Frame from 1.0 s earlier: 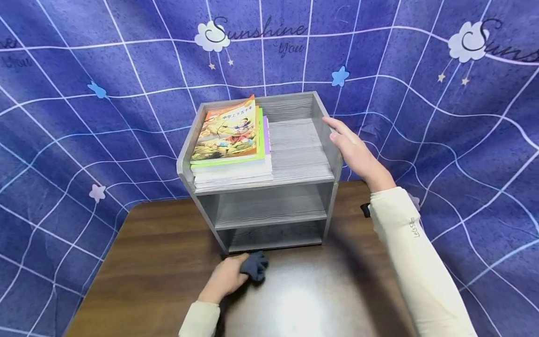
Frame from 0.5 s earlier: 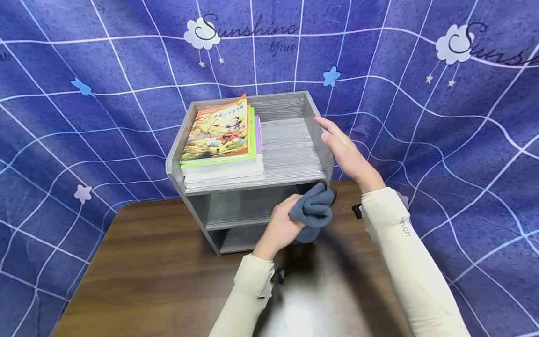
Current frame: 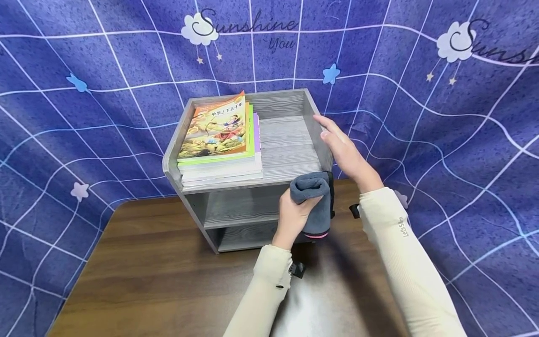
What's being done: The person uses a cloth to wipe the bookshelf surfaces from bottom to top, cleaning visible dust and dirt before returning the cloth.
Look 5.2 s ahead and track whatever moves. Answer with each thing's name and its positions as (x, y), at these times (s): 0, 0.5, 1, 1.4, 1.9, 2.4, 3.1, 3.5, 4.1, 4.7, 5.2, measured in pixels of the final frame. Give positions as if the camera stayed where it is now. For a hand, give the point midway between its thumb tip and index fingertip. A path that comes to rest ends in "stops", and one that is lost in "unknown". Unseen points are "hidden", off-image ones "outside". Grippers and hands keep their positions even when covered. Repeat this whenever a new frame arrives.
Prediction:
dark gray cloth with pink stripe: (313, 201) (312, 200) (288, 202) (257, 206) (219, 213) (191, 214) (292, 238) (317, 233) (308, 232) (279, 237) (238, 242)
left hand: (311, 188) (309, 186) (283, 189) (251, 192) (208, 200) (176, 203) (285, 225) (310, 223) (299, 225) (269, 228) (227, 233)

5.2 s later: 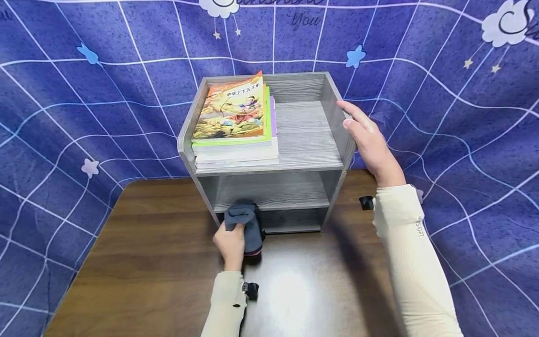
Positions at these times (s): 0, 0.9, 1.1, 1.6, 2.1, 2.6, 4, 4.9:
dark gray cloth with pink stripe: (247, 227) (280, 251) (307, 255) (301, 232) (300, 231) (279, 232) (250, 244) (276, 268)
left hand: (236, 218) (278, 240) (303, 249) (311, 235) (306, 232) (284, 232) (250, 241) (291, 276)

